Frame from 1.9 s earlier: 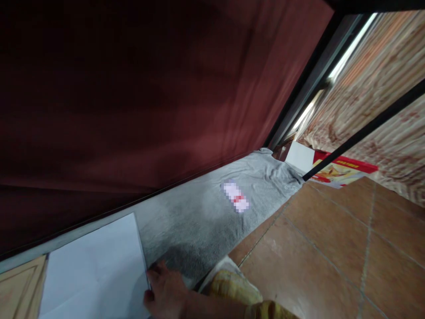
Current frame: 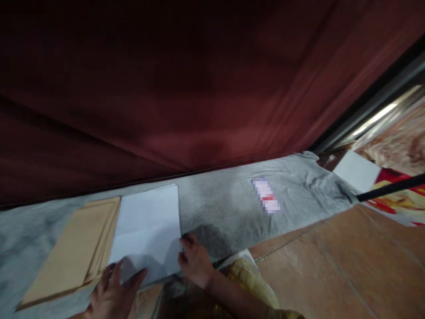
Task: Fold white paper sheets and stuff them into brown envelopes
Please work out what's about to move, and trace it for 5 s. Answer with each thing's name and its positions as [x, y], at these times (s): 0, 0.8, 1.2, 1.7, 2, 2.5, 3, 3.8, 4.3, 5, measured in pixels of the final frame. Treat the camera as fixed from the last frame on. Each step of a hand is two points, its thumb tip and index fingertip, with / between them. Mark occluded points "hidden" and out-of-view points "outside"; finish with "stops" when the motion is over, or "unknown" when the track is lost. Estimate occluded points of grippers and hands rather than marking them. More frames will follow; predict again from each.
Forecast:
white paper sheet: [147, 229] [147, 229] [144, 236] [143, 238] [191, 225] [222, 220] [220, 217] [218, 213] stops
left hand: [138, 272]/[131, 256] [134, 279]/[120, 269] [135, 285]/[124, 272] [134, 286]/[123, 274] [154, 264]/[151, 244] [205, 241]/[219, 228] [205, 241]/[219, 233] [218, 234]/[223, 224] [223, 229]/[216, 211] [227, 240]/[225, 220]
right hand: [179, 258]/[175, 246] [183, 249]/[176, 239] [181, 232]/[175, 224] [174, 225]/[173, 230] [214, 210]/[213, 212] [244, 212]/[242, 212] [240, 207]/[238, 208] [240, 206]/[239, 195] [185, 263]/[175, 261] [188, 265]/[177, 260]

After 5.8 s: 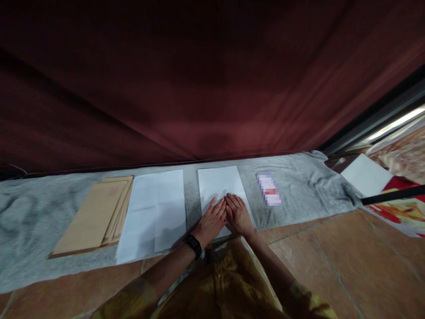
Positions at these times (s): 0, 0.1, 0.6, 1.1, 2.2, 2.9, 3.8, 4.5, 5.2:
left hand: [226, 223]/[229, 210] [225, 223]/[228, 209] [207, 213]/[208, 200] [216, 214]/[221, 202] [221, 216]/[222, 204] [213, 219]/[220, 209] unknown
right hand: [227, 209]/[224, 199] [228, 209]/[225, 199] [240, 203]/[240, 192] [226, 208]/[223, 197] [243, 198]/[245, 191] [247, 193]/[245, 192] [246, 192]/[242, 193] [241, 196]/[238, 193] [236, 207]/[232, 196]

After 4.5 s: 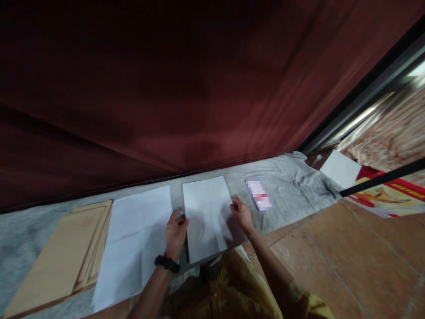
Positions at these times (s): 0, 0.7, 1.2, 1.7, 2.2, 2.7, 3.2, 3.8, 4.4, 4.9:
white paper sheet: [211, 215] [212, 213] [214, 215] [212, 209] [202, 173] [207, 221] [205, 215] [204, 219] [208, 226] [206, 225]
left hand: [189, 219]/[182, 210] [199, 230]/[200, 218] [190, 214]/[186, 211] [192, 206]/[186, 210] [179, 201]/[178, 201] [191, 239]/[190, 234] [189, 238]/[185, 244] [188, 240]/[180, 234] [191, 236]/[184, 233] [187, 233]/[183, 228]
right hand: [233, 206]/[230, 202] [230, 218]/[224, 207] [232, 205]/[229, 204] [233, 194]/[234, 197] [235, 190]/[233, 189] [233, 220]/[231, 222] [233, 219]/[233, 224] [229, 223]/[224, 211] [217, 238]/[211, 226] [221, 243]/[215, 230]

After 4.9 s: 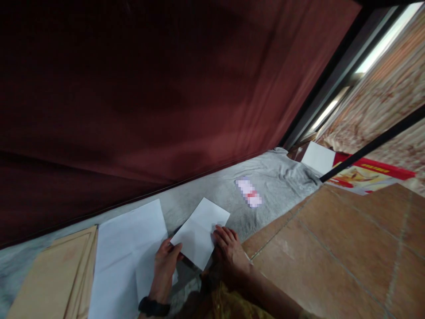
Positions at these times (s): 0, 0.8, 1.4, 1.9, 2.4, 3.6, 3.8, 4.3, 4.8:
white paper sheet: [201, 232] [205, 232] [204, 233] [207, 230] [205, 224] stops
left hand: [182, 244]/[178, 241] [188, 258]/[182, 253] [179, 257]/[191, 238] [184, 259]/[198, 241] [191, 240]/[190, 228] [191, 232]/[186, 223] [191, 232]/[186, 223] [192, 235]/[191, 224] [190, 235]/[190, 225]
right hand: [219, 247]/[212, 235] [226, 241]/[217, 230] [227, 237]/[219, 228] [228, 243]/[219, 231] [225, 229]/[221, 228] [224, 225]/[219, 216] stops

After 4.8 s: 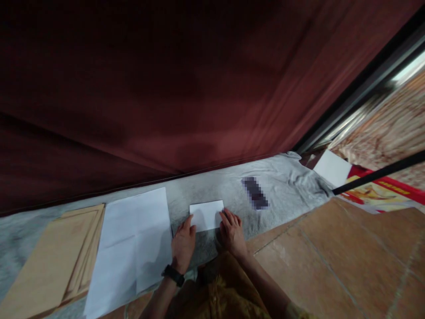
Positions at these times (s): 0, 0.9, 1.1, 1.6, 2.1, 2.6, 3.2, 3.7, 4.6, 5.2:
left hand: [192, 227]/[192, 217] [195, 232]/[199, 221] [208, 241]/[209, 227] [213, 248]/[205, 230] [213, 247]/[204, 231] [218, 243]/[214, 226] [222, 243]/[217, 226] [224, 245]/[218, 227] [211, 250]/[198, 231] [221, 245]/[215, 225]
right hand: [225, 224]/[220, 214] [205, 243]/[202, 226] [207, 243]/[203, 226] [210, 243]/[208, 227] [220, 241]/[219, 224] [225, 230]/[221, 220] [223, 221]/[219, 210] [220, 225]/[217, 213] [221, 220]/[218, 207] [217, 224]/[213, 212]

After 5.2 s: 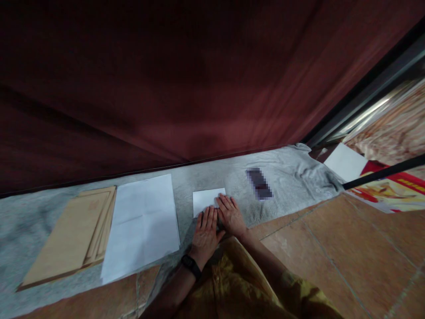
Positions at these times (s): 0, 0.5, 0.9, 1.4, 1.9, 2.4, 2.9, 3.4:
white paper sheet: [209, 201] [210, 202] [212, 202] [215, 195] [216, 194] [216, 198] stops
left hand: [222, 230]/[217, 211] [217, 233]/[209, 214] [215, 233]/[209, 213] [215, 230]/[210, 212] [223, 230]/[221, 211] [218, 234]/[217, 215] [217, 237]/[213, 218] [216, 217]/[212, 202]
right hand: [219, 211]/[216, 199] [224, 201]/[221, 191] [225, 193]/[220, 187] [228, 196]/[230, 200] [226, 201]/[228, 204] [229, 212]/[227, 202] [222, 229]/[218, 215] [224, 228]/[220, 214]

